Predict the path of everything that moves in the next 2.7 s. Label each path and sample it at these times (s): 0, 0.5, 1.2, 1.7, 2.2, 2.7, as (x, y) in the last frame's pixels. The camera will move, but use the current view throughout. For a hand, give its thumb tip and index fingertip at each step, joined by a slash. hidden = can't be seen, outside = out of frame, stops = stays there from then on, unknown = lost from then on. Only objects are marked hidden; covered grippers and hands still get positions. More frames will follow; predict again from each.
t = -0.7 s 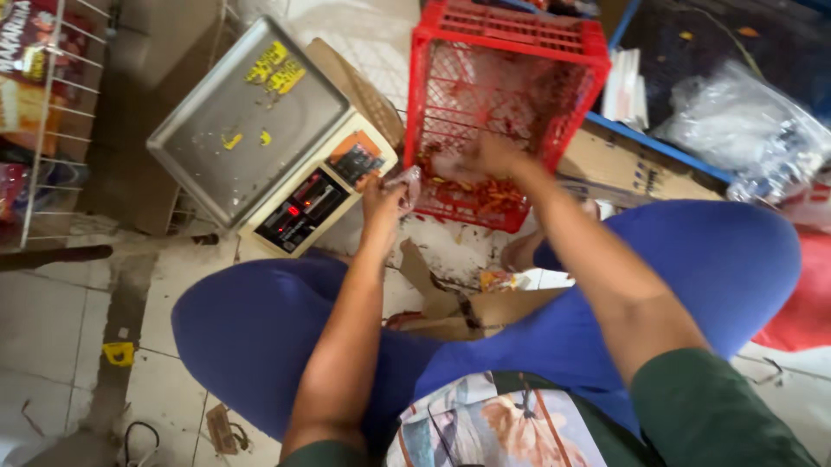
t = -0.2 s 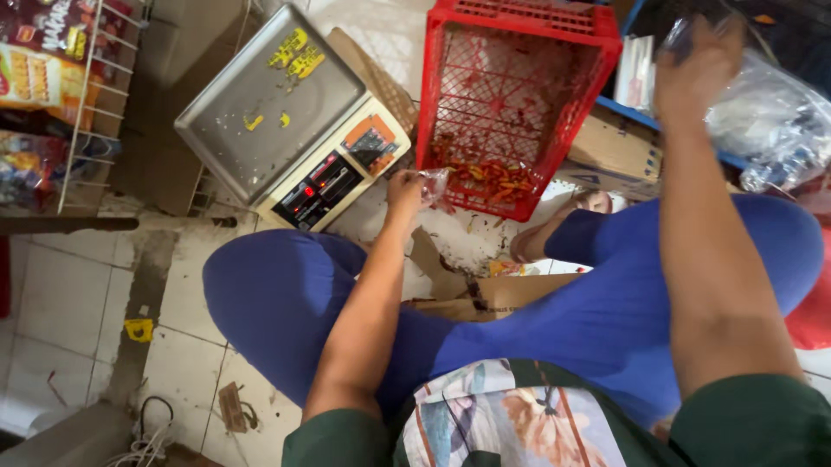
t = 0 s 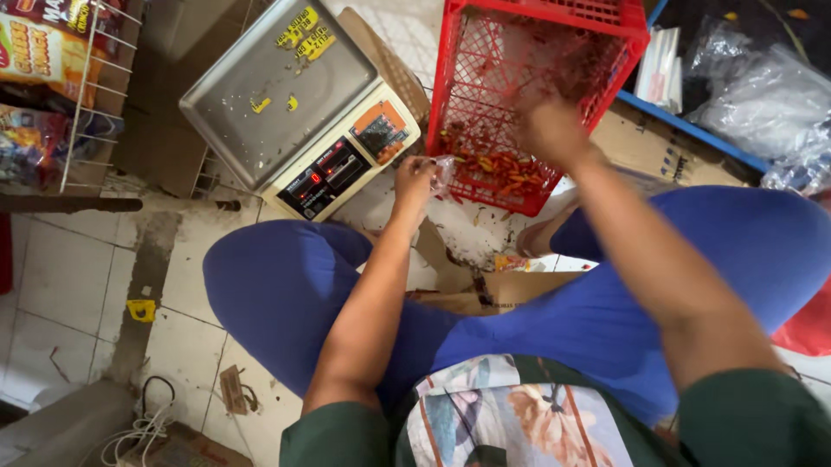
right hand: (531, 131)/(522, 107) (497, 182)/(511, 155) (485, 154)/(516, 140) (492, 154)/(512, 140) (500, 155)/(508, 136) (504, 153)/(505, 138)

